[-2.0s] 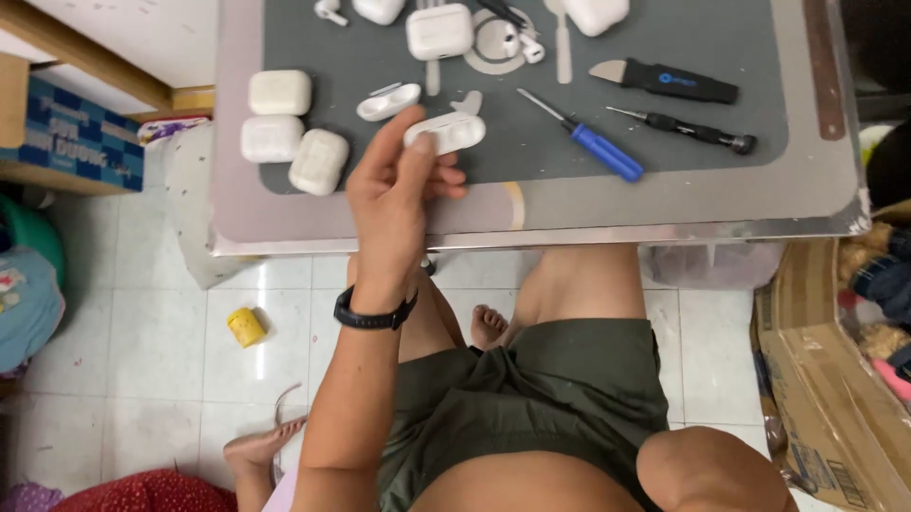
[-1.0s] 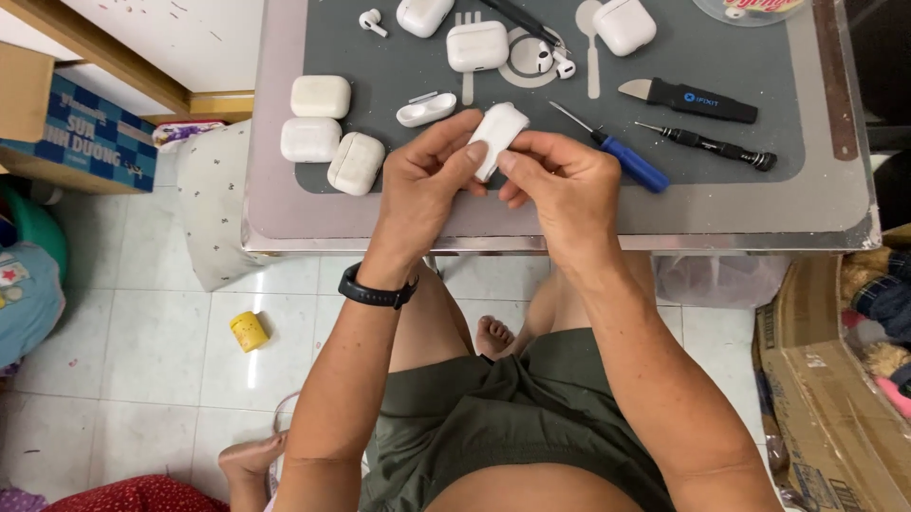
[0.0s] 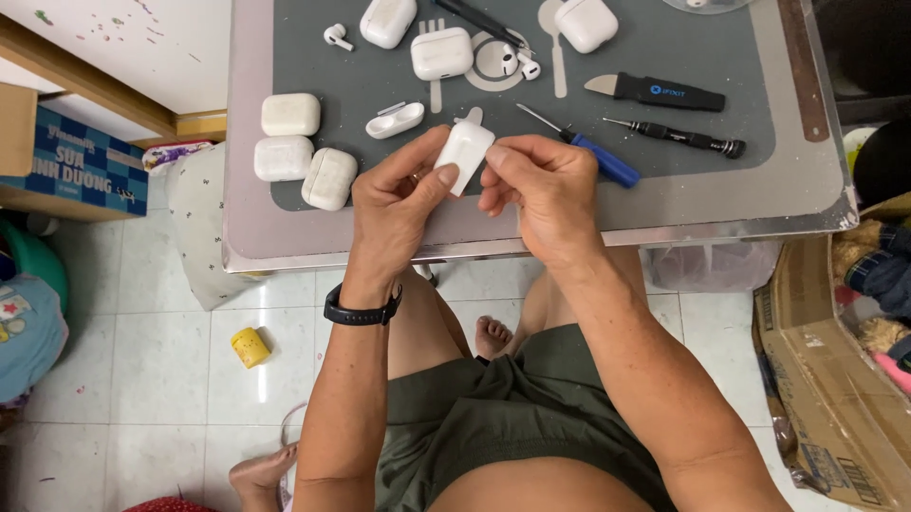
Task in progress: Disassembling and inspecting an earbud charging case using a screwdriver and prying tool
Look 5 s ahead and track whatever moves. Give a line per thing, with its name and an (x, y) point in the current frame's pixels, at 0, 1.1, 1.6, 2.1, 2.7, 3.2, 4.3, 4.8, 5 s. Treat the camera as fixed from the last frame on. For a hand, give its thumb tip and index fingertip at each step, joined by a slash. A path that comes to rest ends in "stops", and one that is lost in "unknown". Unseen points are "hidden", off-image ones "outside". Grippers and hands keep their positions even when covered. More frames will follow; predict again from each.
white earbud case outer shell: (463, 154) (480, 175) (491, 181) (494, 181) (503, 179) (487, 176) stops
blue-handled screwdriver: (584, 146) (582, 153) (627, 134) (588, 184) (549, 223) (593, 184) (571, 190) (559, 200) (560, 207)
left hand: (457, 175)/(439, 129) (484, 196)/(488, 148) (495, 204)/(498, 164) (496, 207)/(499, 166) (502, 193)/(502, 163) (494, 189)/(483, 157) (489, 193)/(479, 156) (494, 191)/(484, 160) (496, 191)/(484, 160)
right hand: (490, 158)/(484, 155) (621, 183)/(630, 162) (603, 144)/(618, 118) (551, 184)/(567, 172) (508, 207)/(523, 205) (539, 173)/(545, 171) (529, 180)/(540, 172) (517, 188)/(523, 188) (518, 195)/(526, 194)

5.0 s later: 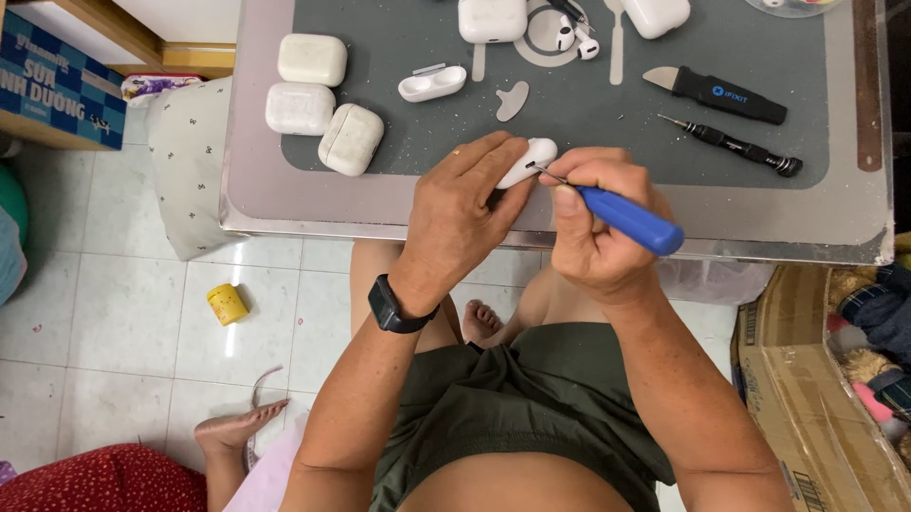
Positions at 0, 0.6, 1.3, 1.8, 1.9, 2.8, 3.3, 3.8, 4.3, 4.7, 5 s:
white earbud case outer shell: (527, 162) (531, 169) (522, 164) (488, 131) (484, 132) (499, 136) (489, 128) (483, 133) (489, 138) (493, 142) (511, 135)
white case insert with red circuit board: hidden hidden hidden hidden hidden hidden (489, 125) (480, 123) (488, 133) (493, 136) (509, 130)
blue-handled screwdriver: (608, 206) (625, 187) (625, 176) (621, 134) (604, 138) (558, 139) (638, 117) (631, 165) (613, 192) (581, 225) (622, 168)
left hand: (531, 177)/(525, 141) (534, 182)/(531, 148) (535, 184)/(531, 145) (473, 129)/(466, 105) (476, 134)/(464, 100) (496, 143)/(474, 98) (454, 106)/(499, 91) (463, 101)/(504, 84) (474, 117)/(497, 84) (506, 135)/(509, 91) (492, 112)/(512, 96)
right hand: (565, 188)/(572, 187) (583, 166)/(577, 175) (584, 163)/(573, 168) (576, 143)/(564, 155) (550, 142)/(542, 150) (511, 161)/(513, 146) (645, 99)/(578, 102) (615, 150)/(579, 137) (577, 182)/(563, 165) (554, 179)/(538, 176) (592, 154)/(569, 151)

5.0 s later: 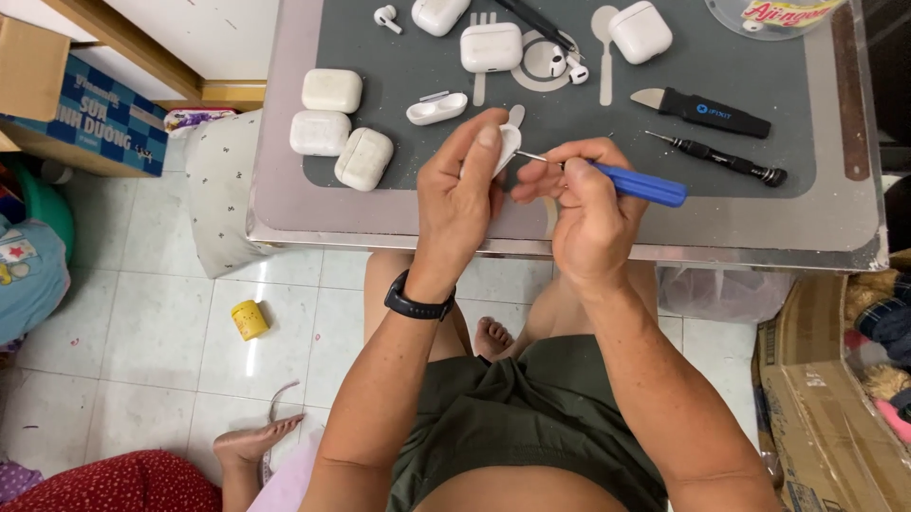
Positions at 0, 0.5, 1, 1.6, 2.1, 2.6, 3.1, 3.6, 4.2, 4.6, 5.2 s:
white earbud case outer shell: (504, 148) (490, 141) (501, 166) (500, 163) (482, 277) outside outside outside outside outside outside
white case insert with red circuit board: (503, 144) (487, 129) (500, 151) (585, 123) (569, 269) outside outside outside outside outside outside
blue-handled screwdriver: (605, 175) (597, 180) (625, 138) (656, 148) (622, 316) outside outside outside outside outside outside
left hand: (486, 127)/(505, 114) (458, 99)/(517, 116) (458, 98)/(522, 152) (479, 149)/(482, 107) (453, 270)/(479, 200) outside outside outside outside outside outside
right hand: (576, 163)/(557, 162) (565, 165)/(542, 151) (545, 161)/(548, 121) (615, 130)/(594, 165) (619, 276)/(560, 303) outside outside outside outside outside outside

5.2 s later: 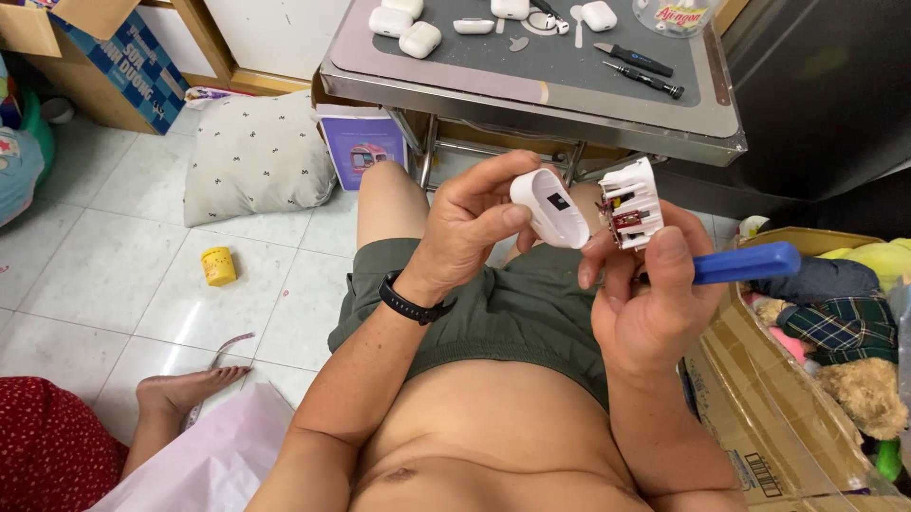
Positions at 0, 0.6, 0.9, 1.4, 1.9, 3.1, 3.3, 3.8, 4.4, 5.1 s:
white earbud case outer shell: (549, 209) (558, 229) (563, 227) (573, 225) (547, 226) (555, 223) (553, 217) (560, 237) (571, 239) (566, 225)
white case insert with red circuit board: (631, 203) (638, 230) (651, 226) (661, 195) (644, 178) (614, 208) (606, 209) (623, 240) (634, 240) (638, 202)
blue-handled screwdriver: (700, 269) (717, 288) (734, 289) (715, 242) (665, 236) (674, 240) (679, 245) (710, 302) (722, 301) (669, 243)
left hand: (524, 213)/(530, 153) (533, 245)/(527, 212) (534, 249)/(523, 214) (551, 245)/(541, 206) (536, 239)/(514, 201) (551, 241)/(547, 180) (552, 239)/(546, 176) (553, 253)/(550, 219) (565, 255)/(567, 218) (556, 240)/(551, 172)
right hand: (675, 238)/(646, 204) (675, 263)/(655, 219) (705, 269)/(676, 214) (701, 209)/(638, 203) (684, 192)/(624, 195) (662, 222)/(618, 214) (656, 226)/(623, 202) (661, 273)/(644, 228) (683, 265)/(654, 225) (668, 208)/(614, 212)

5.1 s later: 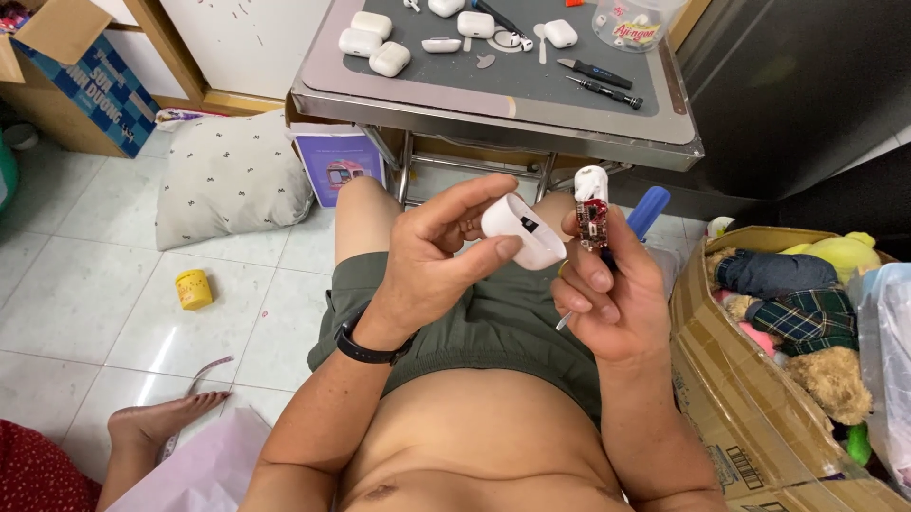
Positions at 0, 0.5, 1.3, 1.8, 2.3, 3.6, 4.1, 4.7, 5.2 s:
white earbud case outer shell: (522, 232) (475, 201) (493, 208) (487, 203) (501, 219) (526, 213) (528, 209) (531, 211) (544, 223)
white case insert with red circuit board: (591, 208) (595, 202) (579, 201) (584, 200) (582, 202) (562, 200) (551, 200) (553, 206) (556, 221)
blue-handled screwdriver: (622, 245) (618, 243) (640, 244) (638, 242) (622, 242) (623, 243) (616, 243) (629, 255) (624, 269)
left hand: (514, 247)/(506, 182) (449, 191)/(459, 147) (470, 206)/(457, 144) (471, 202)/(469, 146) (490, 215)/(493, 164) (527, 220)/(511, 164) (535, 217)/(515, 159) (535, 224)/(518, 166) (536, 236)/(525, 179)
right hand: (619, 213)/(569, 219) (617, 211)/(571, 219) (622, 218)/(590, 214) (626, 213)/(599, 234) (616, 207)/(567, 219) (601, 216)/(580, 221) (589, 220)/(571, 194) (588, 233)/(573, 207) (586, 241)/(573, 205)

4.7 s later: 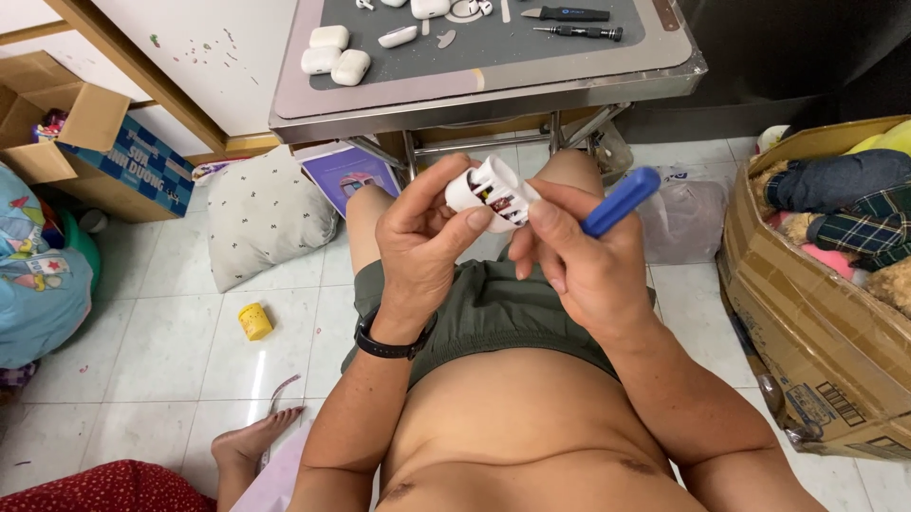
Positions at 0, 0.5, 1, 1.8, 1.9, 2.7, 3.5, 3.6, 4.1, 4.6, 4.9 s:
white earbud case outer shell: (480, 202) (493, 213) (494, 213) (500, 215) (501, 218) (510, 219) (510, 212) (512, 215) (511, 220) (517, 225) (514, 228)
white case insert with red circuit board: (501, 192) (505, 207) (499, 209) (504, 232) (505, 236) (509, 243) (511, 229) (515, 235) (514, 239) hidden hidden
blue-handled screwdriver: (594, 225) (588, 243) (599, 232) (595, 260) (592, 259) (591, 251) (591, 232) (593, 235) (589, 247) stops
left hand: (486, 215)/(455, 159) (489, 228)/(463, 172) (487, 231)/(469, 191) (496, 249)/(481, 201) (497, 258)/(480, 208) (505, 251)/(489, 191) (493, 232)/(482, 179) (500, 241)/(483, 178) (502, 244)/(486, 188) (516, 254)/(502, 195) (514, 254)/(500, 198)
right hand: (541, 212)/(526, 186) (538, 222)/(521, 186) (549, 217)/(522, 185) (539, 232)/(542, 180) (533, 240)/(533, 182) (531, 256)/(539, 187) (526, 238)/(526, 184) (525, 240)/(525, 186) (527, 241)/(527, 201) stops

